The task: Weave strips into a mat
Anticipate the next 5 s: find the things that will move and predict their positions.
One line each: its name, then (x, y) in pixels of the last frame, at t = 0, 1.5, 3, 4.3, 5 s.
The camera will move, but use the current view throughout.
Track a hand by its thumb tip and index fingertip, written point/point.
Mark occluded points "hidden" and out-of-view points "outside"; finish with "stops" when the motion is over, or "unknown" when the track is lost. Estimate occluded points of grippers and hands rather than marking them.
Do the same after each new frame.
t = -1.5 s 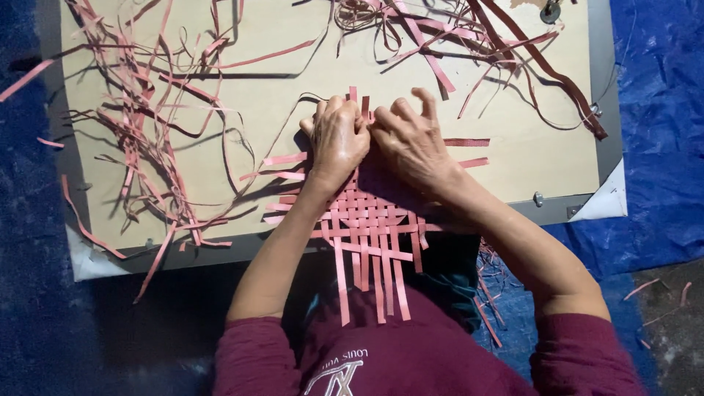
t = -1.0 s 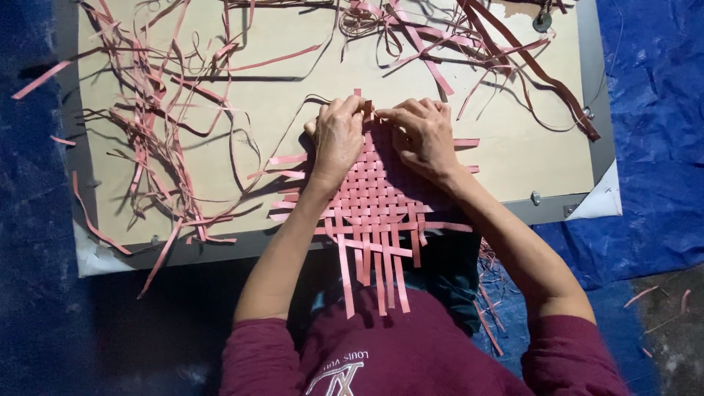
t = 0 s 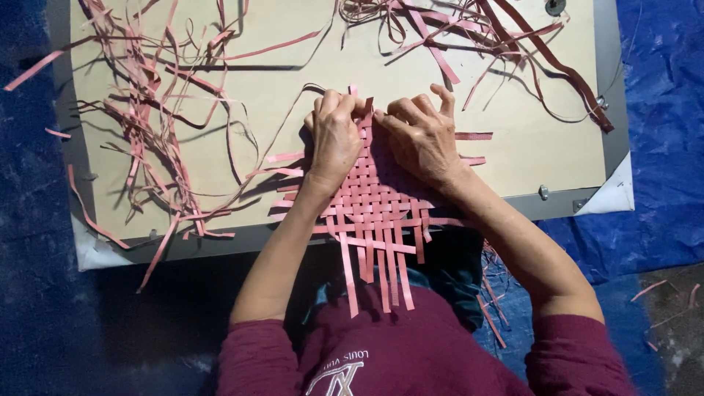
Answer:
left hand: (348, 122)/(361, 117) (353, 128)/(346, 112) stops
right hand: (390, 119)/(379, 118) (398, 128)/(380, 116) (386, 128)/(386, 132) stops

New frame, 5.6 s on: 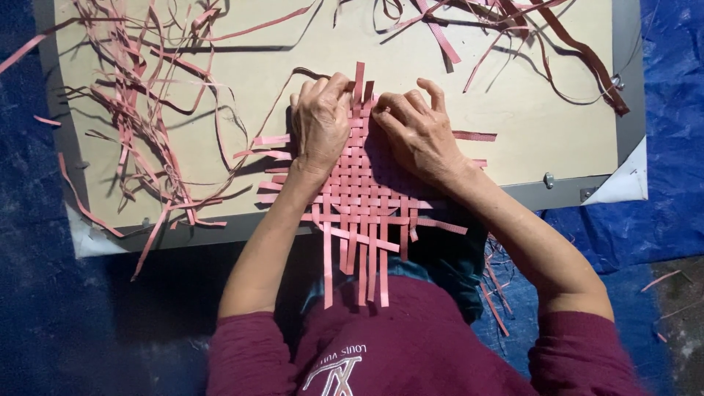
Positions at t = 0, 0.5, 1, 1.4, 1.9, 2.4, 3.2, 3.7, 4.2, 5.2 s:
left hand: (348, 95)/(348, 93) (338, 84)/(343, 87) (344, 106)/(345, 77) (341, 107)/(341, 72) (337, 125)/(337, 100) (331, 119)/(339, 100) (328, 120)/(340, 101) (330, 123)/(340, 103) (314, 133)/(318, 83) (341, 106)/(333, 82)
right hand: (380, 114)/(378, 117) (383, 115)/(379, 114) (382, 115)/(372, 106) (402, 94)/(385, 92) (344, 74)/(345, 67) (338, 66)/(343, 66) (344, 63)/(346, 65) (346, 53)/(346, 52) (344, 77)/(337, 73) (368, 80)/(379, 73)

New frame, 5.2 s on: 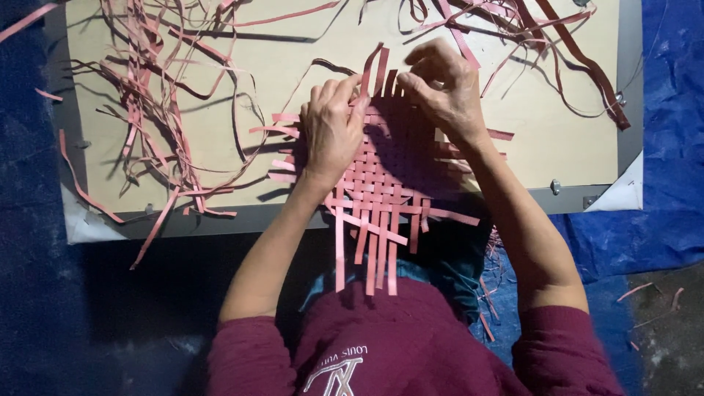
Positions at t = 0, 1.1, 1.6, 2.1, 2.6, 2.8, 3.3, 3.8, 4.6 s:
pink woven strip mat: (385, 160) (367, 157) (375, 154) (379, 158) (382, 158) (383, 156) (371, 159) (380, 149) (381, 155)
left hand: (363, 100)/(358, 76) (342, 236)/(347, 236) (347, 226)/(343, 243) (348, 229)/(336, 248) (354, 234)/(342, 254) (353, 244)/(343, 258) (343, 109)/(341, 88) (354, 80)/(351, 79) (362, 84)/(359, 82)
right hand: (399, 75)/(409, 69) (368, 114)/(371, 109) (339, 158)/(366, 101) (340, 158)/(368, 106) (344, 154)/(369, 103) (342, 155)/(369, 100) (407, 102)/(413, 85) (407, 95)/(402, 81) (410, 69)/(409, 80)

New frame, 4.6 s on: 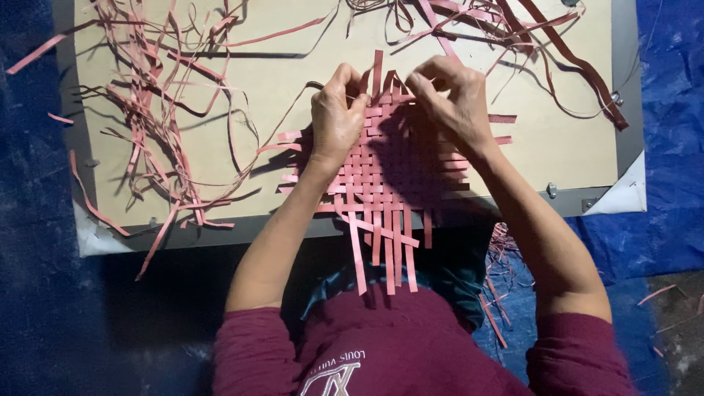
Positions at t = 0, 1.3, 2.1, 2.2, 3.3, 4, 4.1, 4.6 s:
pink woven strip mat: (385, 161) (386, 167) (391, 174) (390, 174) (391, 172) (390, 174) stops
left hand: (363, 93)/(360, 91) (363, 102)/(368, 100) (398, 101)/(388, 70) (394, 100)/(390, 75) (393, 97)/(382, 102) (393, 97)/(386, 97) (391, 97)/(385, 96) (385, 90)/(391, 110)
right hand: (408, 77)/(408, 86) (392, 93)/(385, 99) (402, 107)/(412, 85) (404, 106)/(409, 89) (402, 96)/(397, 91) (407, 105)/(403, 106) (407, 107)/(401, 105) (398, 118)/(405, 112)

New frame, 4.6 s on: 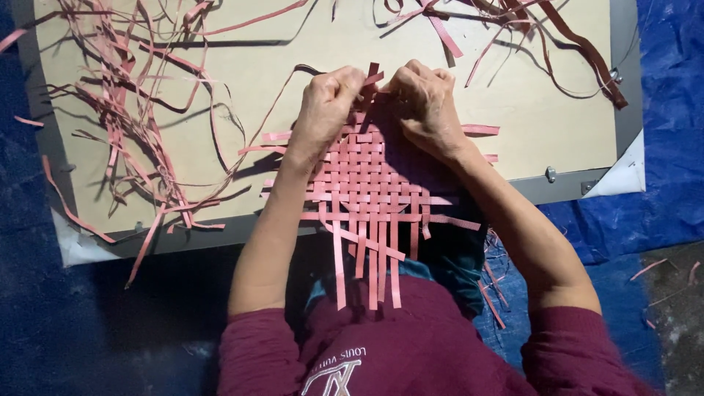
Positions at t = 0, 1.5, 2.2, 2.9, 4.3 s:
pink woven strip mat: (376, 168) (378, 171) (378, 174) (379, 175) (373, 139)
left hand: (367, 76)/(374, 97) (358, 100)/(374, 95) (348, 100)/(355, 68) (382, 101)/(375, 95) (372, 64)/(360, 62)
right hand: (383, 106)/(390, 98) (387, 99)/(395, 102) (380, 112)/(393, 106) (379, 118)/(383, 103) (391, 70)/(389, 65)

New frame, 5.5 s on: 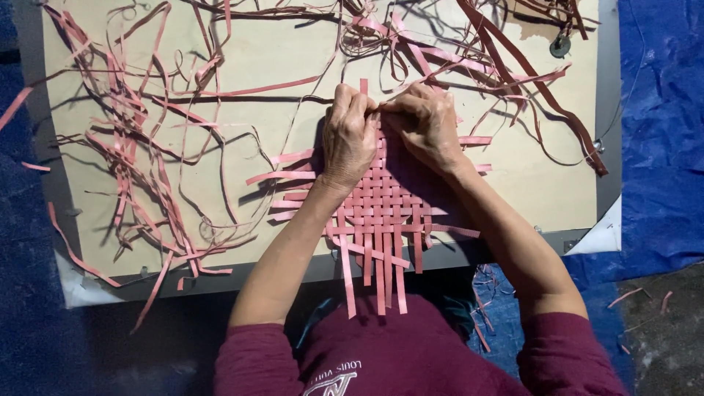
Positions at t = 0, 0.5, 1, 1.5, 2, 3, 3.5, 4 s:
left hand: (375, 114)/(372, 113) (375, 116)/(371, 114) (377, 117)/(373, 115) (379, 112)/(375, 110) (379, 112)/(375, 111) (385, 113)/(373, 97) (376, 110)/(374, 112) (366, 93)/(368, 95)
right hand: (387, 119)/(383, 111) (390, 114)/(391, 116) (389, 114)/(392, 106) (391, 132)/(390, 115) (393, 129)/(392, 117) (389, 137)/(392, 126) (388, 136)/(390, 122) (390, 137)/(387, 117)

